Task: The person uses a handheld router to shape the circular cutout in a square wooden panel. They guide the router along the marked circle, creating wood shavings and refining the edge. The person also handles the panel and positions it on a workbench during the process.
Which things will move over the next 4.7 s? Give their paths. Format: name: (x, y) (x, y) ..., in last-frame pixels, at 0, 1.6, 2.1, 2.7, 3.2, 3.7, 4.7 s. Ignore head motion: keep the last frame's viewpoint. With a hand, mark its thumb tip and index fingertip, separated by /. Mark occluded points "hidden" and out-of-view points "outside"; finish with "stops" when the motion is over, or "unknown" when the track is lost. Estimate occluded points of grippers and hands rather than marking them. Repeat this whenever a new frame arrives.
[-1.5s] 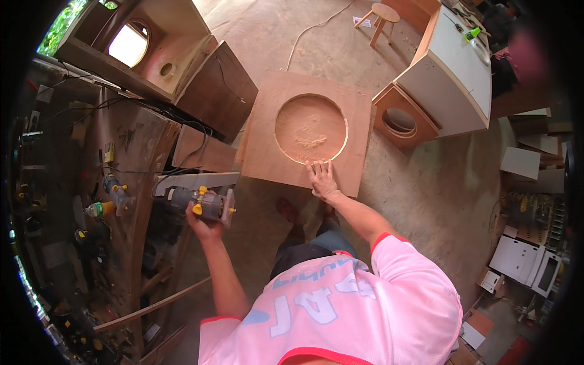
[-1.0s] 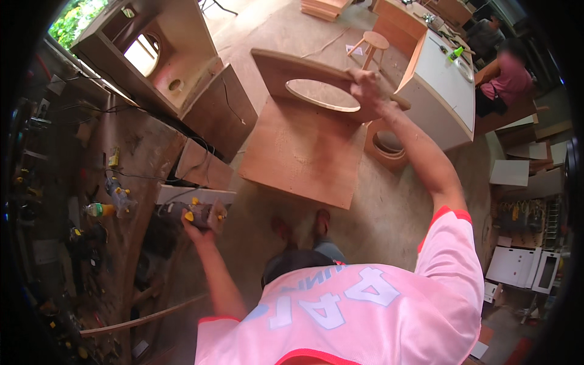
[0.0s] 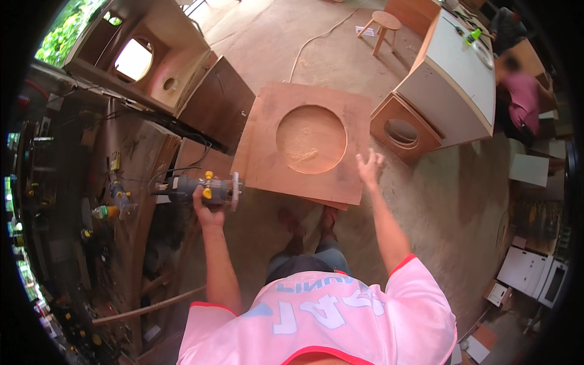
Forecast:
black and yellow corded trim router: (203, 190) (314, 118) (319, 113) (322, 107) (326, 113) (331, 126) (331, 159)
square plywood panel with circular cutout: (311, 140) (290, 153) (286, 153) (283, 151) (285, 154) (287, 150) (288, 149)
left hand: (198, 187)/(206, 178) (329, 119)/(317, 113) (334, 111)/(320, 105) (338, 106)/(328, 103) (339, 112)/(331, 109) (348, 127)/(334, 116) (350, 159)/(339, 148)
right hand: (356, 155)/(367, 150) (347, 100)/(360, 95) (347, 106)/(359, 114) (347, 104)/(356, 113) (348, 104)/(360, 113) stops

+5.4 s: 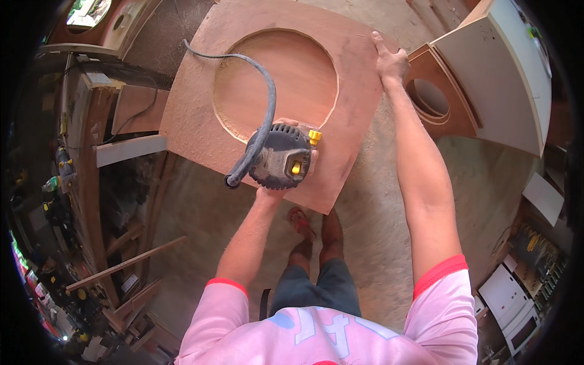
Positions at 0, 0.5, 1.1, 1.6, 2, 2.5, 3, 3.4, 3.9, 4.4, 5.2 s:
black and yellow corded trim router: (281, 155) (252, 162) (220, 154) (198, 135) (189, 117) (185, 88) (187, 64) (191, 52) (202, 34) (219, 19) (256, 5)
square plywood panel with circular cutout: (276, 89) (280, 89) (282, 92) (285, 93) (286, 94) (286, 95) (283, 95) (281, 93) (280, 92) (276, 91) (274, 87)
left hand: (313, 155)/(294, 130) (290, 158)/(264, 131) (259, 148)/(237, 127) (235, 130)/(219, 117) (226, 113)/(206, 98) (217, 83)/(192, 71) (216, 59)/(192, 51) (220, 47)/(193, 38) (232, 33)/(209, 23) (249, 18)/(227, 9) (286, 10)/(266, 1)
right hand: (371, 34)/(390, 52) (374, 34)/(393, 53) (375, 37)/(399, 56) (374, 42)/(396, 53) (374, 41)/(397, 60) (379, 41)/(395, 52) (373, 43)/(399, 59) (373, 41)/(398, 61) (369, 42)/(395, 61) (370, 41)/(394, 65) (368, 41)/(391, 64)

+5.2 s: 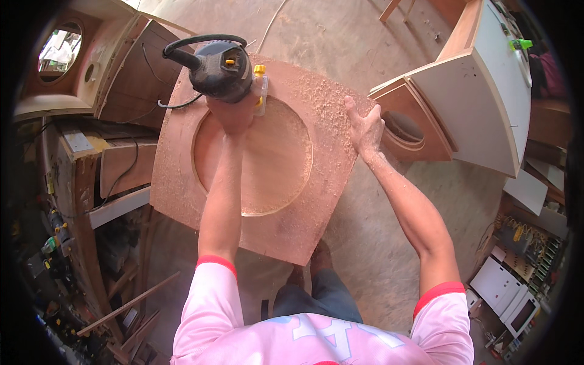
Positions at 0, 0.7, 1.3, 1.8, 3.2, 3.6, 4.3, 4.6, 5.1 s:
black and yellow corded trim router: (227, 75) (264, 76) (287, 87) (306, 103) (297, 212) (273, 215) (201, 209) (182, 193) (167, 162)
square plywood panel with circular cutout: (253, 153) (252, 153) (252, 152) (252, 150) (264, 136) (267, 133) (264, 138) (261, 140) (257, 145)
left hand: (259, 80)/(238, 68) (293, 85)/(274, 74) (314, 96)/(295, 84) (331, 118)/(295, 95) (319, 219)/(284, 195) (279, 216)/(259, 193) (233, 212)/(213, 195) (213, 188)/(193, 178) (192, 157)/(169, 147)
right hand: (344, 100)/(366, 116) (343, 98)/(365, 113) (337, 99)/(366, 109) (337, 95)/(365, 107) (347, 87)/(374, 101) (349, 86)/(377, 100) (348, 90)/(376, 99) (346, 91)/(375, 103) (342, 93)/(371, 106)

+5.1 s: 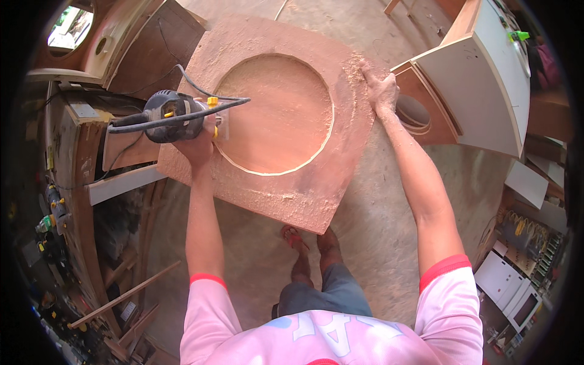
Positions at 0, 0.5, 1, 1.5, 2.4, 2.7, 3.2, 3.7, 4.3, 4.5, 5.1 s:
black and yellow corded trim router: (182, 117) (182, 96) (187, 76) (205, 50) (251, 32) (278, 31) (310, 45) (339, 70) (354, 115) (351, 130) (315, 164)
square plywood panel with circular cutout: (272, 114) (271, 115) (271, 116) (269, 116) (268, 115) (268, 117) (268, 114) (266, 114) (280, 102) (284, 99) (288, 95)
left hand: (210, 112)/(186, 103) (210, 91)/(183, 80) (214, 72)/(190, 63) (233, 50)/(210, 40) (283, 37)/(258, 25) (310, 39)/(281, 24) (338, 57)/(304, 39) (360, 83)/(327, 61) (369, 127)/(338, 102) (366, 141)/(333, 115) (331, 171)/(298, 147)
right hand: (357, 64)/(382, 81) (356, 65)/(381, 82) (352, 69)/(378, 80) (355, 65)/(382, 84) (354, 66)/(377, 83) (354, 66)/(377, 84) (355, 64)/(379, 80) (355, 64)/(380, 81) (363, 80)/(372, 71) (366, 80)/(381, 78) (367, 55)/(387, 76)

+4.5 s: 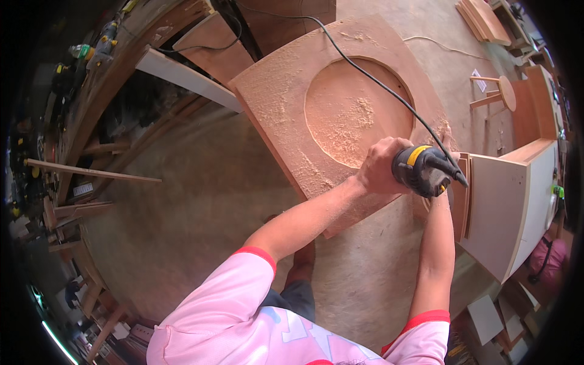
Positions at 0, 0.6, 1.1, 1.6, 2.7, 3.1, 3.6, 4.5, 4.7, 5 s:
black and yellow corded trim router: (415, 169) (376, 174) (337, 153) (308, 134) (301, 54) (312, 39) (332, 30) (377, 33) (387, 40) (402, 51)
square plywood panel with circular cutout: (360, 112) (366, 112) (362, 115) (357, 114) (350, 118) stops
left hand: (418, 186)/(413, 148) (383, 189)/(375, 152) (347, 177)/(338, 134) (319, 149)/(316, 121) (323, 77)/(308, 49) (334, 61)/(320, 35) (354, 49)/(340, 25) (395, 54)/(384, 30) (406, 64)/(391, 35) (417, 73)/(406, 47)
right hand: (432, 145)/(441, 152) (447, 127)/(448, 154) (441, 129)/(446, 152) (441, 130)/(449, 153) (439, 134)/(446, 156) (438, 130)/(446, 154) stops

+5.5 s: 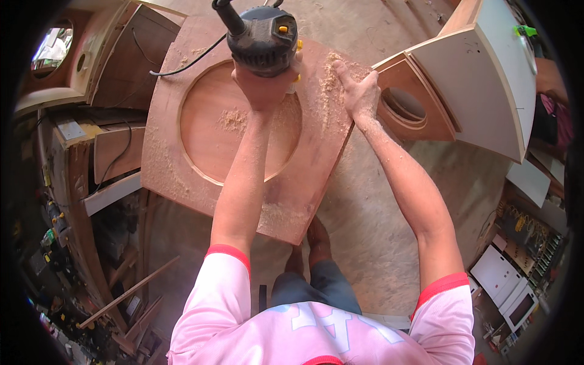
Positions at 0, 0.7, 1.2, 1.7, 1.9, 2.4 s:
black and yellow corded trim router: (265, 46) (300, 81) (320, 129) (304, 170) (282, 175) (188, 135)
square plywood panel with circular cutout: (241, 123) (241, 120) (251, 116) (259, 109) (259, 108) (210, 164)
left hand: (300, 56)/(263, 37) (328, 98)/(290, 66) (340, 141)/(304, 108) (320, 182)/(290, 149) (303, 184)/(273, 153) (223, 156)/(182, 141)
right hand: (331, 64)/(361, 80) (332, 62)/(362, 77) (340, 59)/(369, 76) (342, 60)/(374, 70) (344, 63)/(377, 68) (213, 123)/(217, 89)

